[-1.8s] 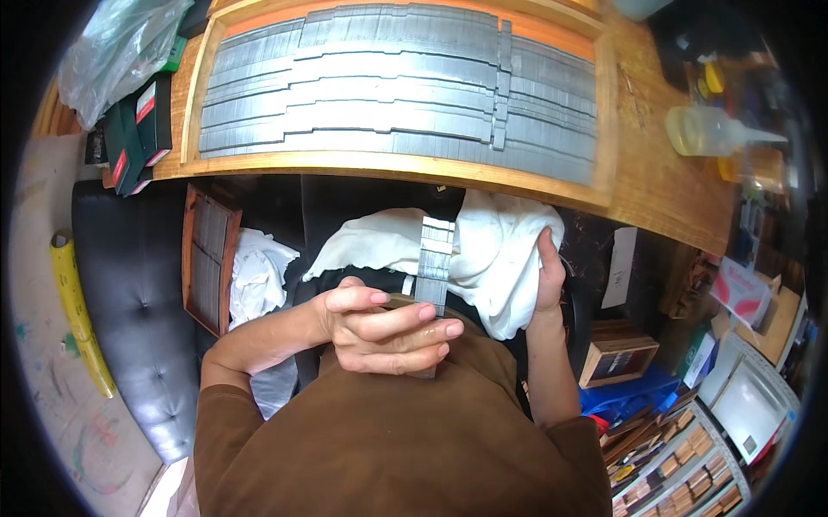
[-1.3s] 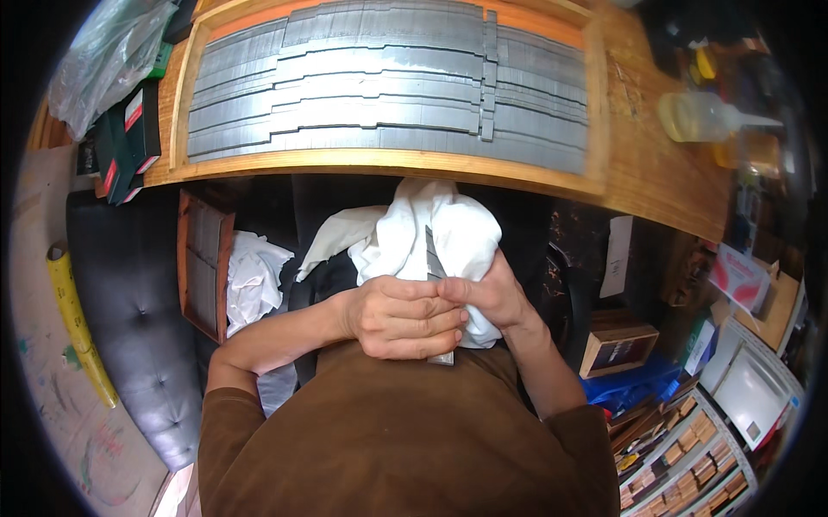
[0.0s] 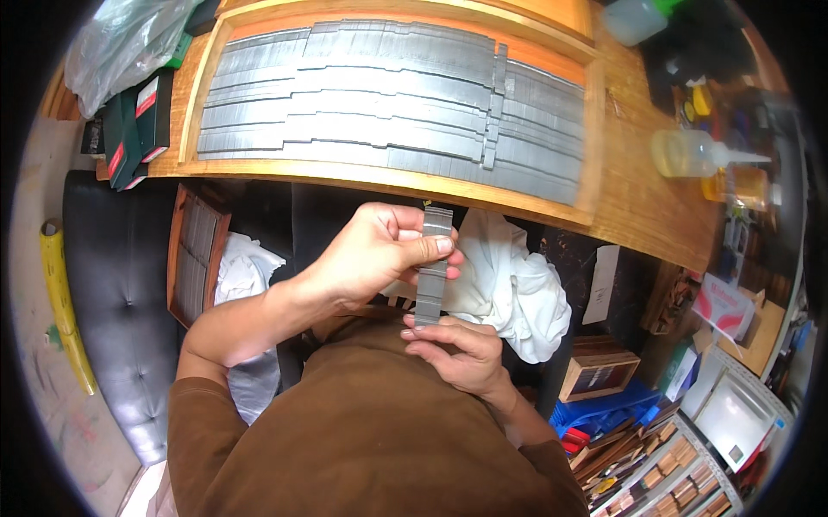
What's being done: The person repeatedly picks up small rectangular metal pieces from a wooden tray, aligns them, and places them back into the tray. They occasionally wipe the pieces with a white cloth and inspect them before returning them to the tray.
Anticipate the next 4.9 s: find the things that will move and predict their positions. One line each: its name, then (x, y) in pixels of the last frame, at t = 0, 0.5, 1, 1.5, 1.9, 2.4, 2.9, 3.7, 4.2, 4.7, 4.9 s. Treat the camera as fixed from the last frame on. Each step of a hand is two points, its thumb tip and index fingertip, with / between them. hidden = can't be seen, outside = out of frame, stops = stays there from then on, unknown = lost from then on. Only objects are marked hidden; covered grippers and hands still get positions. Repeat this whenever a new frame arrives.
stack of thin gray metal strips: (432, 268) (426, 262) (420, 260) (368, 258) (356, 265) (355, 261) (354, 260) (368, 265) stops
left hand: (450, 240)/(453, 238) (444, 243)/(442, 246) (436, 243)/(439, 250) (367, 261)/(377, 246) (359, 268)/(370, 255) (358, 263)/(370, 250) (360, 263)/(374, 249) (372, 271)/(381, 255) stops
right hand: (413, 345)/(416, 328) (407, 344)/(413, 333) (426, 230)/(422, 218) (359, 266)/(356, 242) (355, 271)/(352, 256) (353, 265)/(349, 250) (349, 266)/(350, 250) (374, 268)/(371, 255) (373, 272)/(370, 258) stops

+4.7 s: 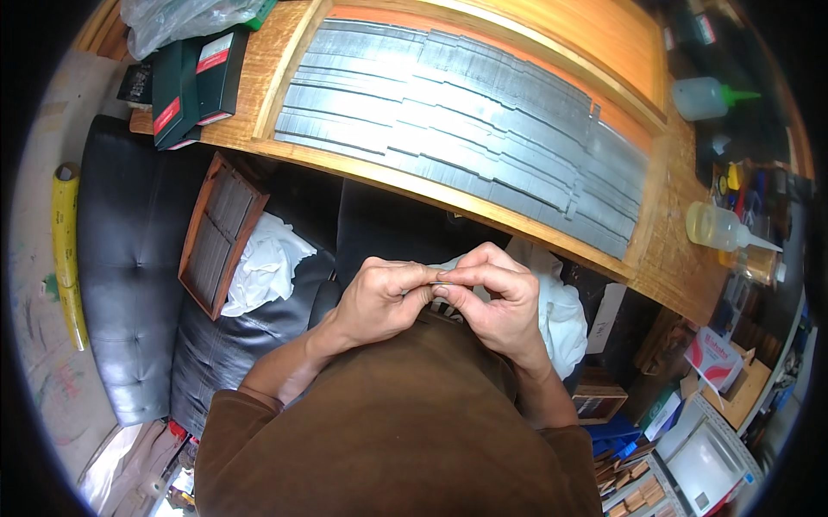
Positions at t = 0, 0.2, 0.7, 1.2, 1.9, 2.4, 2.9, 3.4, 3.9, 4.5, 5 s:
stack of thin gray metal strips: (436, 284) (436, 285) (436, 286) (437, 286) (437, 288) (438, 288) (442, 288) (441, 289) (450, 290) (458, 274) (445, 285)
left hand: (434, 288)/(449, 275) (431, 288)/(448, 276) (434, 290)/(448, 276) (434, 290)/(450, 278) (431, 289)/(448, 280) (437, 290)/(449, 278) (443, 291)/(456, 279) (443, 292)/(456, 279) (447, 289)/(459, 279) (466, 287)/(470, 283) (469, 303)/(463, 304)
right hand: (440, 289)/(443, 275) (439, 291)/(442, 278) (439, 293)/(443, 279) (442, 292)/(448, 283) (442, 294)/(450, 286) (446, 290)/(455, 287) (456, 295)/(464, 288) (455, 294)/(463, 287) (471, 293)/(479, 292) (710, 277)/(717, 273) (462, 264)/(467, 255)

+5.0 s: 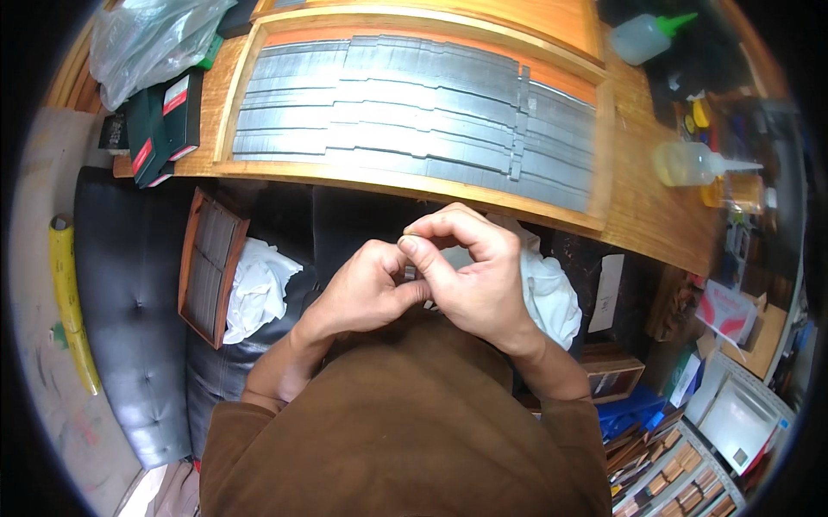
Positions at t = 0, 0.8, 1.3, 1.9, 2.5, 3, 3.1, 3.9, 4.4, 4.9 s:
stack of thin gray metal strips: (410, 271) (432, 262) (449, 262) (446, 262) (442, 268) (418, 269) (412, 270) stops
left hand: (436, 285)/(432, 287) (435, 236)/(440, 220) (461, 246)/(463, 241) (464, 244)/(461, 244) (459, 242)/(461, 245) (417, 270)/(430, 264) (410, 273)/(425, 264) stops
right hand: (413, 243)/(415, 233) (438, 333)/(436, 317) (426, 331)/(428, 317) (422, 331)/(424, 318) (459, 222)/(445, 219) (422, 271)/(421, 255) (415, 272)/(415, 258) (406, 274)/(410, 261) (409, 276)/(414, 265) (413, 272)/(417, 264)

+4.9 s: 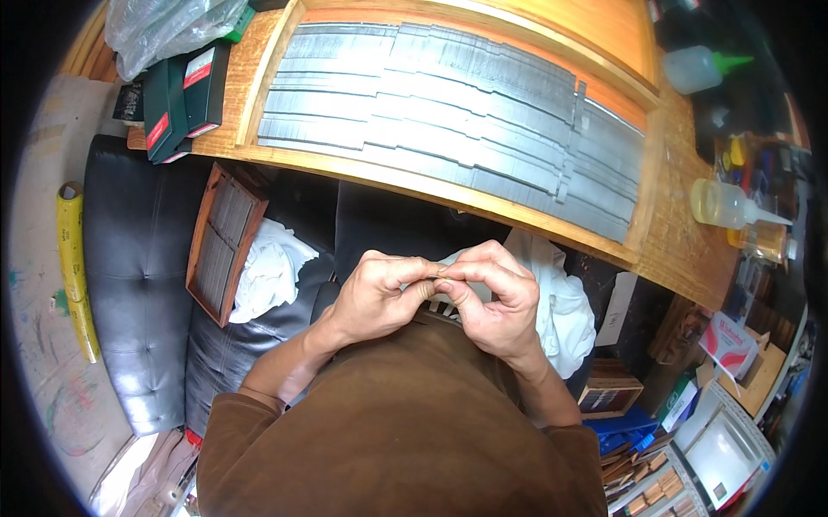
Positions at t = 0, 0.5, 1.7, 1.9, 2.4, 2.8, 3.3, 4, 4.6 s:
stack of thin gray metal strips: (435, 278) (443, 279) (483, 280) (475, 278) (469, 272) (477, 280) (558, 276) (523, 286) (469, 270)
single thin metal strip: hidden hidden hidden (529, 287) (599, 312) hidden hidden hidden hidden
left hand: (436, 282)/(451, 271) (447, 282)/(463, 271) (491, 286)/(500, 273) (484, 280)/(494, 269) (486, 286)/(494, 277) (478, 295)/(485, 289) (538, 266)/(574, 257) (531, 311)/(535, 302) (482, 262)/(478, 269)
right hand: (441, 282)/(447, 274) (454, 281)/(460, 275) (502, 278)/(504, 276) (556, 287)/(561, 287) (620, 298)/(622, 294) (485, 282)/(485, 274) (553, 276)/(576, 261) (528, 274)/(532, 267) (478, 249)/(473, 238)

